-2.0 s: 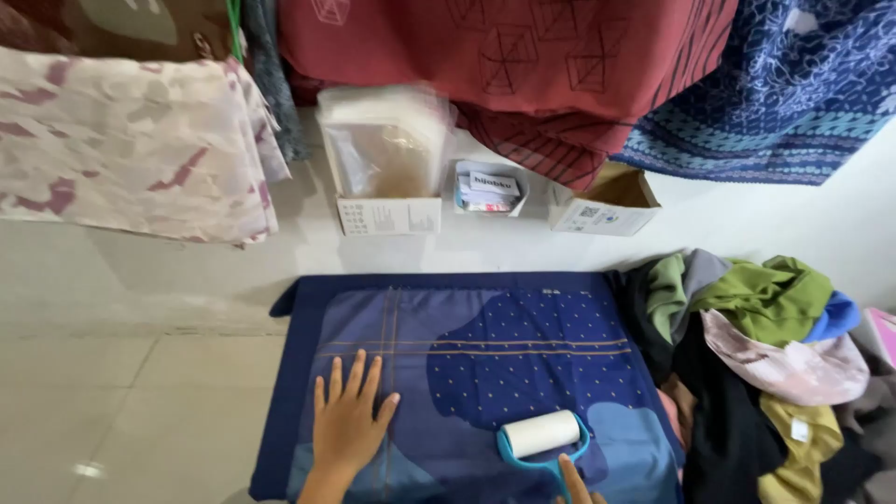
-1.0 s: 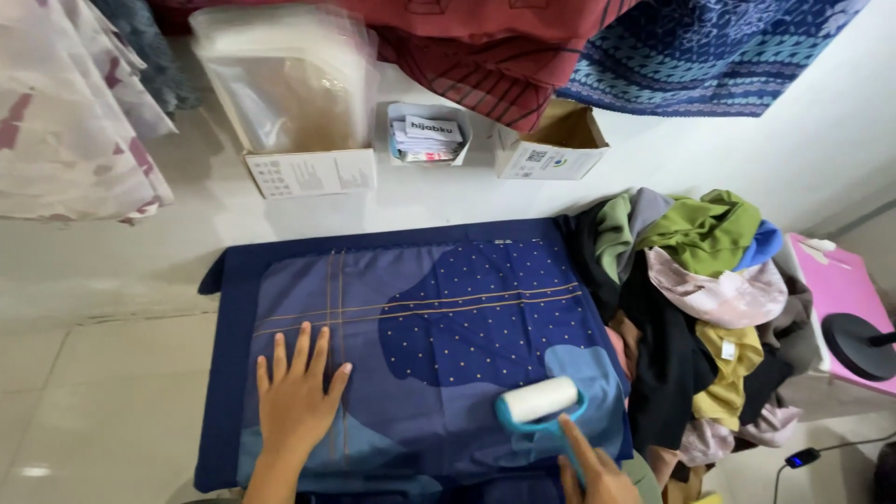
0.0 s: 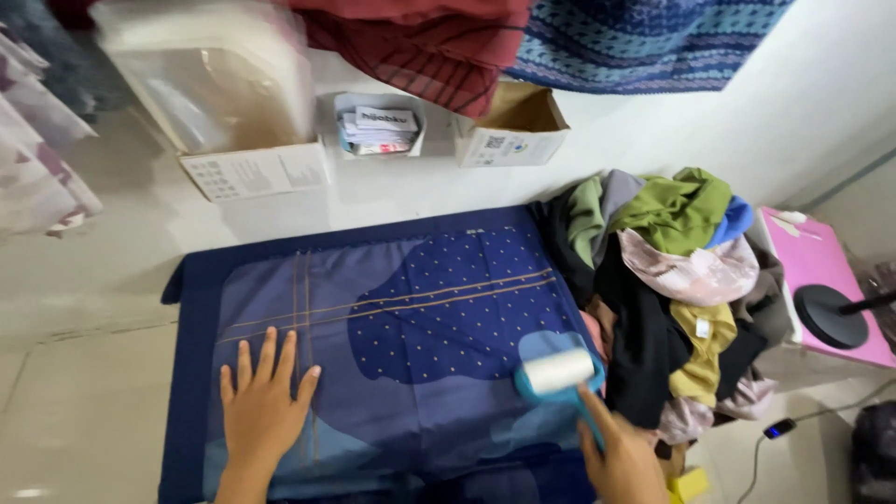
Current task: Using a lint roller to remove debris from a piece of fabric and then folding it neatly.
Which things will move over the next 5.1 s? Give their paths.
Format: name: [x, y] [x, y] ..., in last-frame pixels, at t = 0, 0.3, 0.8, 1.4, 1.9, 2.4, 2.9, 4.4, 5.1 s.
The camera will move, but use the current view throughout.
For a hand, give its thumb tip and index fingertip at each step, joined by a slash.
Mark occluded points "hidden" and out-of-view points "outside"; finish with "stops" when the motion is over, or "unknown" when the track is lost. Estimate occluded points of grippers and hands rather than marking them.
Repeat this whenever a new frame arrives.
blue-handled lint roller: [560, 377] [511, 243] [560, 351] [517, 223] [587, 372] [398, 245] [506, 385] [276, 289] [470, 347]
left hand: [316, 374]/[289, 337] [314, 371]/[286, 337] [319, 374]/[290, 338] [311, 370]/[283, 337] [321, 369]/[291, 334] [308, 373]/[278, 337] [312, 376]/[282, 340] [231, 364]/[213, 335] [124, 367]/[172, 327]
right hand: [586, 433]/[583, 389] [524, 275]/[527, 250] [578, 410]/[583, 369] [528, 252]/[531, 226] [609, 432]/[613, 388] [414, 279]/[412, 247] [542, 431]/[532, 393] [319, 318]/[298, 283] [526, 358]/[500, 336]

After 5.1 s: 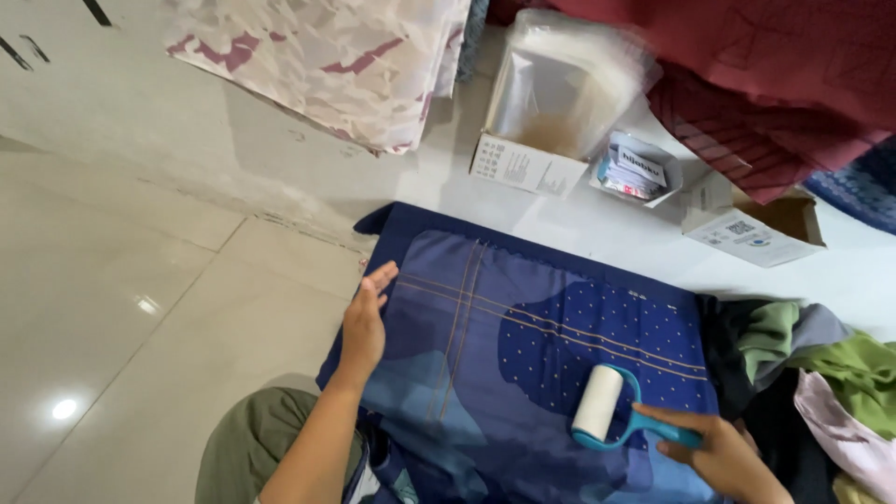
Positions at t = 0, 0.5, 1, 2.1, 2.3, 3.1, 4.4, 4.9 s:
blue-handled lint roller: [608, 407] [416, 304] [640, 400] [680, 454] [705, 464] [541, 312] [644, 460] [634, 307]
left hand: [362, 279]/[394, 264] [303, 289]/[348, 265] [418, 325]/[438, 308] [429, 356]/[427, 316] [427, 355]/[424, 320] [438, 342]/[426, 305] stops
right hand: [667, 449]/[645, 413] [452, 341]/[437, 308] [709, 440]/[675, 399] outside/[712, 457] outside/[743, 471] [545, 362]/[555, 326] outside/[661, 489] [635, 351]/[647, 317]

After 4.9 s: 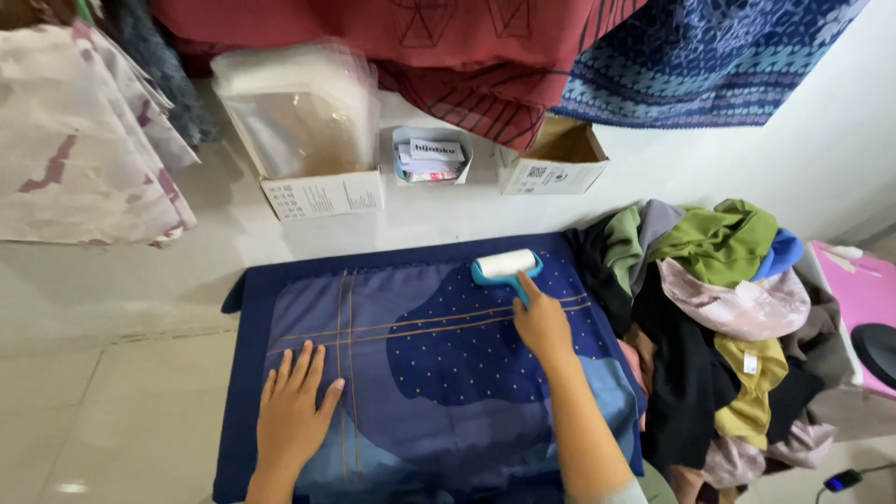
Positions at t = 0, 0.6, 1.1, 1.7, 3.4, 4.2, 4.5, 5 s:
blue-handled lint roller: [507, 267] [581, 345] [564, 303] [580, 298] [584, 163] stops
blue patterned floral scarf: [437, 378] [437, 378] [437, 378] [437, 378] [437, 378] [442, 406] [460, 420] [442, 337]
left hand: [340, 382]/[317, 350] [344, 385]/[322, 351] [344, 384]/[320, 348] [347, 384]/[324, 349] [264, 471]/outside [252, 502]/outside [204, 389]/[206, 395] [269, 248]/[267, 255]
right hand: [521, 306]/[521, 272] [596, 402]/[598, 361] [580, 350]/[582, 314] [596, 341]/[599, 309] [673, 192]/[636, 181] [636, 414]/[629, 420] [676, 332]/[670, 336] [582, 226]/[584, 232]

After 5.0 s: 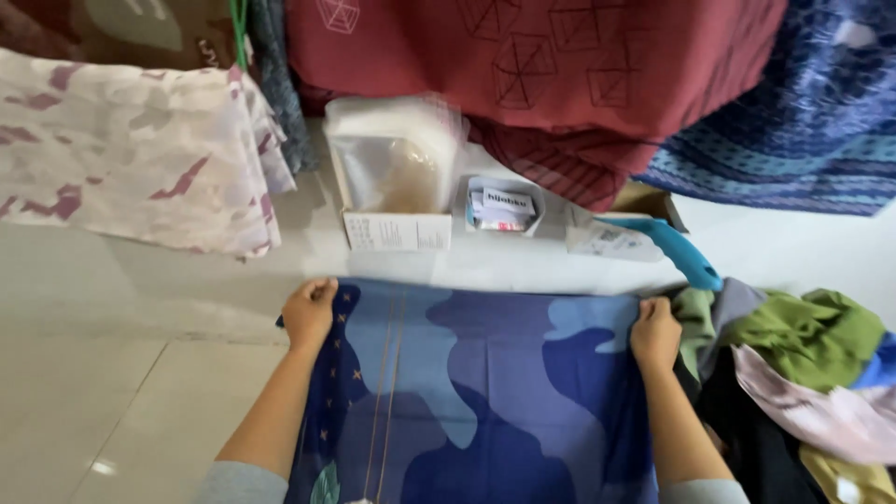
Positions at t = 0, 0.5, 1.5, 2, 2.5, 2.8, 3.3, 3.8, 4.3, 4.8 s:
blue-handled lint roller: [661, 237] [661, 237] [661, 237] [661, 237] [628, 211] [503, 357] [302, 372] [431, 475] [364, 323] [477, 443]
blue patterned floral scarf: [483, 399] [477, 412] [479, 440] [487, 453] [478, 439] stops
left hand: [332, 284]/[329, 290] [341, 303]/[326, 301] outside outside outside [252, 453]/[247, 476] [213, 411]/[233, 407] [327, 420]/[318, 386] [341, 428]/[325, 394] [343, 433]/[328, 397]
right hand: [646, 304]/[646, 311] [631, 327]/[638, 335] outside [709, 503]/outside [656, 234]/[661, 217] [563, 432]/[565, 416] [325, 412]/[323, 383] outside/[452, 493] [378, 360]/[380, 332] outside/[494, 468]

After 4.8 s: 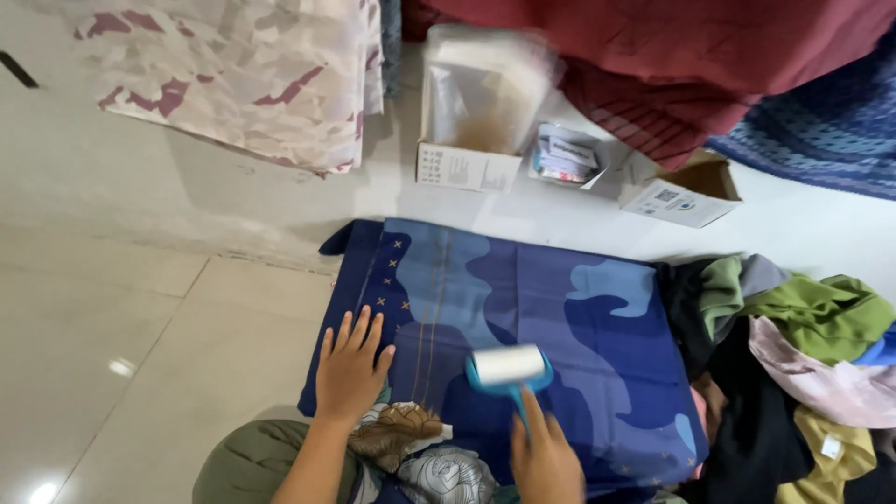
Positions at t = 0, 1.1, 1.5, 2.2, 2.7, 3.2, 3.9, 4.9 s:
blue-handled lint roller: [510, 370] [527, 287] [537, 312] [565, 256] [613, 448] [611, 262] [679, 392] [748, 185]
left hand: [392, 349]/[377, 316] [386, 347]/[371, 314] [386, 347]/[371, 315] [386, 350]/[371, 318] [390, 354]/[375, 321] [383, 353]/[367, 321] [380, 361]/[365, 327] [356, 351]/[349, 334]
right hand: [521, 429]/[525, 391] [530, 331]/[542, 303] [542, 362]/[552, 330] [571, 290]/[582, 267] outside/[643, 479] [619, 298]/[629, 277] [690, 452]/[704, 420] [802, 262]/[810, 222]

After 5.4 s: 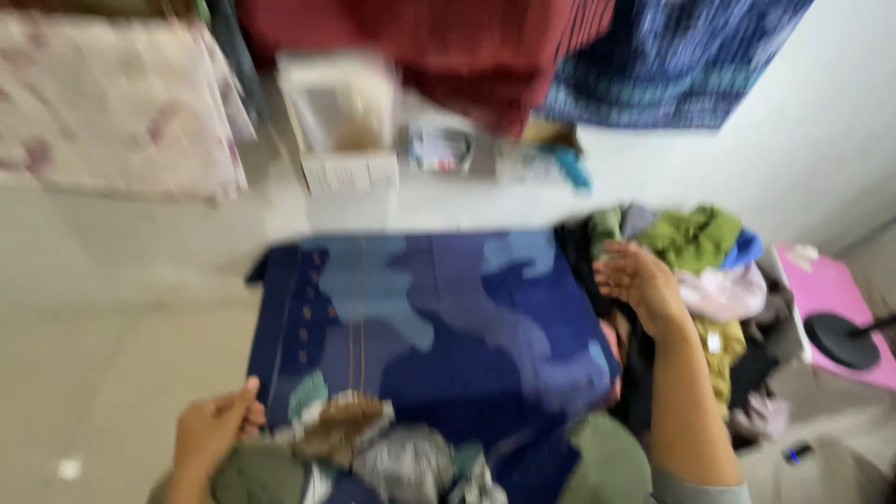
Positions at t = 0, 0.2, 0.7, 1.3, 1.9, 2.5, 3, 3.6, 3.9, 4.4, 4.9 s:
blue patterned floral scarf: [437, 343] [440, 348] [440, 360] [444, 359] [446, 365] [432, 324] [427, 323] [426, 320] [437, 321] stops
left hand: [250, 385]/[258, 413] [264, 420]/[250, 450] [281, 437]/[263, 440] [277, 436]/[260, 437] [253, 398]/[244, 398] [275, 223]/[271, 223] [296, 250]/[300, 247] [283, 368]/[255, 357] [277, 389]/[261, 365] [264, 393]/[264, 368] [262, 393]/[254, 369]
right hand: [628, 251]/[609, 250] [622, 356]/[614, 368] [582, 393]/[594, 405] [595, 399]/[597, 394] [632, 360]/[639, 349] [560, 218]/[566, 217] [547, 242]/[549, 238] [587, 356]/[602, 354] [596, 377]/[610, 354] [582, 399]/[620, 349] [608, 270]/[621, 258]

